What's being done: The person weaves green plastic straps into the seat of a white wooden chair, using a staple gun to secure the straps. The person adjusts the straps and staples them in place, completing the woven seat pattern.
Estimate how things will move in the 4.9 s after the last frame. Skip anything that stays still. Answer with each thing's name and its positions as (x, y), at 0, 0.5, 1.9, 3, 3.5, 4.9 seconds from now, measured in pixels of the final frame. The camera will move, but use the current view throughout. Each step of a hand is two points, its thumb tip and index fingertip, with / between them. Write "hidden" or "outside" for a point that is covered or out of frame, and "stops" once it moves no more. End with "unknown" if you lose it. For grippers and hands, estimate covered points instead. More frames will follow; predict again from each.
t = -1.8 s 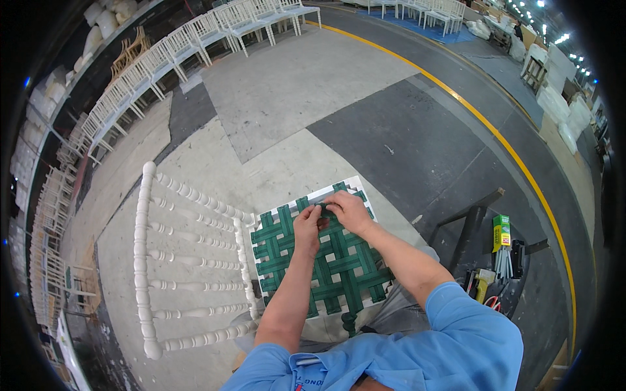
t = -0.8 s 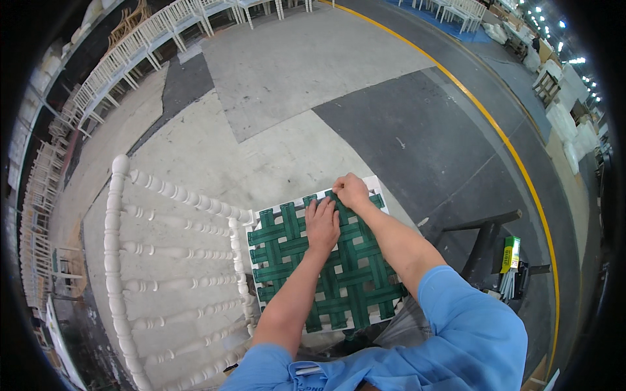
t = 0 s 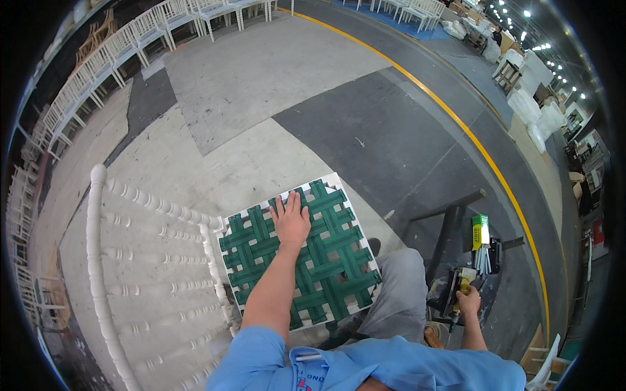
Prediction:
long green strap: (319, 254) (326, 254) (326, 261) (327, 259) (315, 265) (321, 289)
yellow pneumatic staple gun: (463, 289) (471, 289) (314, 201) (317, 205) (453, 232) (464, 301)
left hand: (306, 207)/(297, 191) (308, 206)/(299, 190) (305, 207)/(302, 197) (301, 206)/(301, 203) (288, 204)/(284, 198) (314, 289)/(316, 288)
right hand: (460, 288)/(469, 285) (462, 289)/(469, 278) (298, 187)/(304, 191) (301, 189)/(307, 194) (441, 208)/(440, 208) (409, 282)/(409, 271)

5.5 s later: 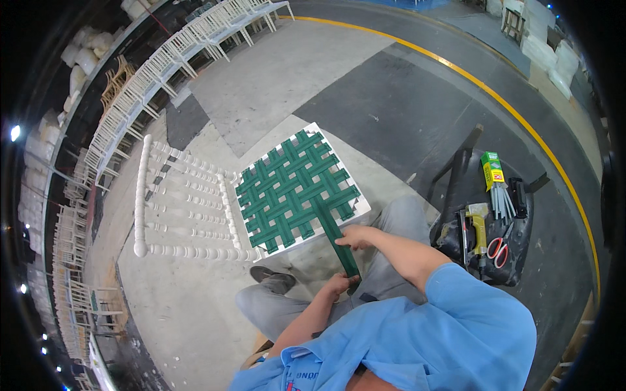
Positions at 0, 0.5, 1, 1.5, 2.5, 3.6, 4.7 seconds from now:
long green strap: (335, 237) (336, 238) (337, 238) (340, 252) (332, 237) (344, 222) (344, 220)
yellow pneumatic staple gun: (477, 229) (477, 229) (477, 229) (477, 229) (477, 229) (337, 224) (339, 218)
left hand: (360, 275)/(360, 277) (365, 288)/(355, 292) (332, 251)/(343, 250) (328, 238)/(338, 233) (346, 222)/(340, 220) (331, 213)/(338, 210) (336, 222)/(345, 221)
right hand: (332, 244)/(343, 248) (324, 249)/(328, 255) (335, 254)/(340, 258) (337, 249)/(344, 247) (478, 216)/(487, 211) (325, 221)/(333, 223) (330, 209)/(337, 213)

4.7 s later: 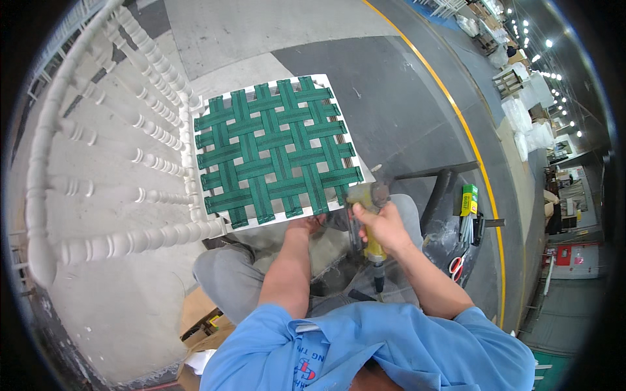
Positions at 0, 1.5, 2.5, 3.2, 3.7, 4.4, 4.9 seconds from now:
long green strap: (317, 200) (302, 218) (296, 223) (311, 243) (307, 228) stops
yellow pneumatic staple gun: (370, 223) (350, 221) (481, 232) (459, 251) stops
red-and-white scissors: (458, 265) (458, 265) (458, 265) (457, 266) (476, 264) (362, 208) (435, 198)
left hand: (309, 201)/(317, 201) (311, 181)/(314, 185) (311, 212)/(307, 199) (315, 225)/(317, 223) (303, 197)/(308, 194) (304, 196)/(308, 194) (293, 190)/(296, 186)
right hand: (353, 205)/(354, 209) (330, 210)/(334, 212) (479, 212)/(475, 212) (457, 252)/(463, 253) (469, 262)/(474, 253) (355, 214)/(349, 193) (403, 198)/(413, 177)

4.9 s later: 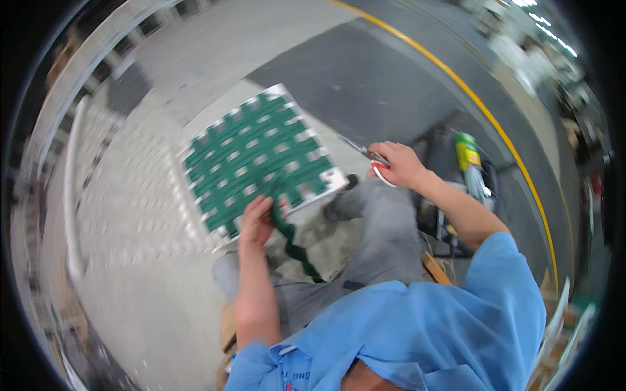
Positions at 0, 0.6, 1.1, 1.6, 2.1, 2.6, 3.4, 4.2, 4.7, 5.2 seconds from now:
white wooden chair: (213, 176) (213, 176) (213, 176) (213, 176) (213, 176) (213, 176) (213, 176) (205, 186) (211, 198) (205, 198)
long green strap: (285, 227) (293, 224) (303, 217) (293, 195) (276, 231) (306, 220) (303, 245) (302, 265) (308, 252) (294, 216)
red-and-white scissors: (374, 162) (471, 207) (477, 220) stops
left hand: (265, 198)/(269, 194) (278, 201)/(282, 192) (286, 214)/(273, 190) (311, 223)/(309, 217) (252, 218)/(270, 213) (337, 273)/(336, 272) (272, 245)/(290, 241) (271, 255)/(285, 248) (290, 239)/(300, 228) (240, 192)/(247, 190)
right hand: (367, 172)/(369, 149) (469, 201)/(474, 195) (292, 173)/(290, 174) (316, 81)/(312, 92) (364, 158)/(357, 170) (287, 151)/(277, 160) (303, 232)/(292, 220) (312, 161)/(316, 158) (330, 196)/(334, 179) (327, 233)/(321, 234)

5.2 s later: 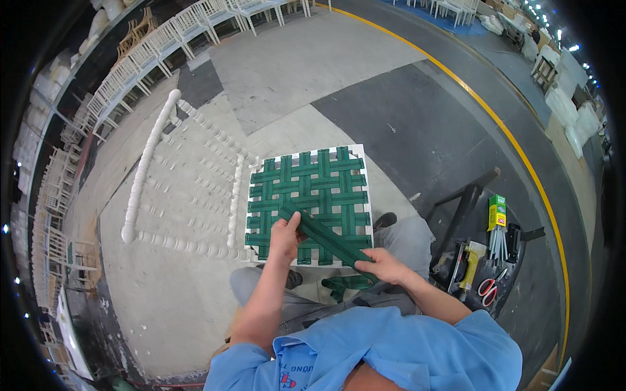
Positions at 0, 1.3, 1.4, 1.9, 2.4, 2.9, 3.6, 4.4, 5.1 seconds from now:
long green strap: (335, 244) (346, 228) (345, 227) (316, 213) (329, 224) (324, 225) (328, 221) (319, 214) (332, 227)
left hand: (296, 213)/(303, 213) (297, 202)/(298, 208) (297, 198)/(298, 205) (249, 145)/(251, 152) (274, 202)/(273, 193) (269, 195)/(273, 200) (307, 217)/(309, 210) (274, 183)/(265, 174) (268, 178)/(260, 169)
right hand: (356, 265)/(351, 264) (309, 193)/(300, 205) (307, 192)/(299, 203) (339, 239)/(337, 238) (285, 189)/(281, 186) (280, 193)/(275, 188) (291, 196)/(290, 195) (267, 169)/(269, 168) (473, 219)/(474, 222)

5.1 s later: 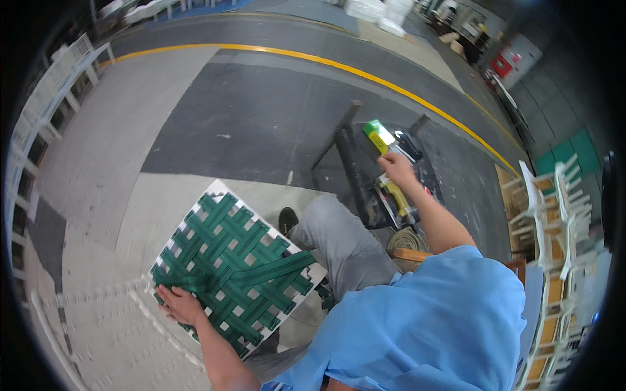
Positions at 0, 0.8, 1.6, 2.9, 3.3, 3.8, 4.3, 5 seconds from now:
white wooden chair: (201, 288) (201, 288) (201, 288) (201, 288) (201, 288) (201, 288) (201, 288) (168, 300)
long green strap: (262, 274) (254, 279) (243, 277) (240, 278) (240, 278) (239, 278) (248, 281) (248, 281)
yellow pneumatic staple gun: (394, 197) (320, 179) (160, 279) (159, 286) (158, 279) (332, 170) (393, 196) (398, 189)
left hand: (173, 289)/(158, 286) (180, 287)/(162, 285) (178, 287)/(160, 286) (175, 290)/(174, 285) (176, 291)/(174, 286) (162, 295)/(160, 289) (265, 328)/(276, 324) (242, 309)/(240, 305)
right hand: (373, 162)/(375, 163) (308, 175)/(304, 162) (150, 284)/(158, 279) (154, 291)/(160, 285) (152, 284)/(158, 278) (313, 158)/(316, 153) (379, 180)/(378, 188) (275, 267)/(274, 251)

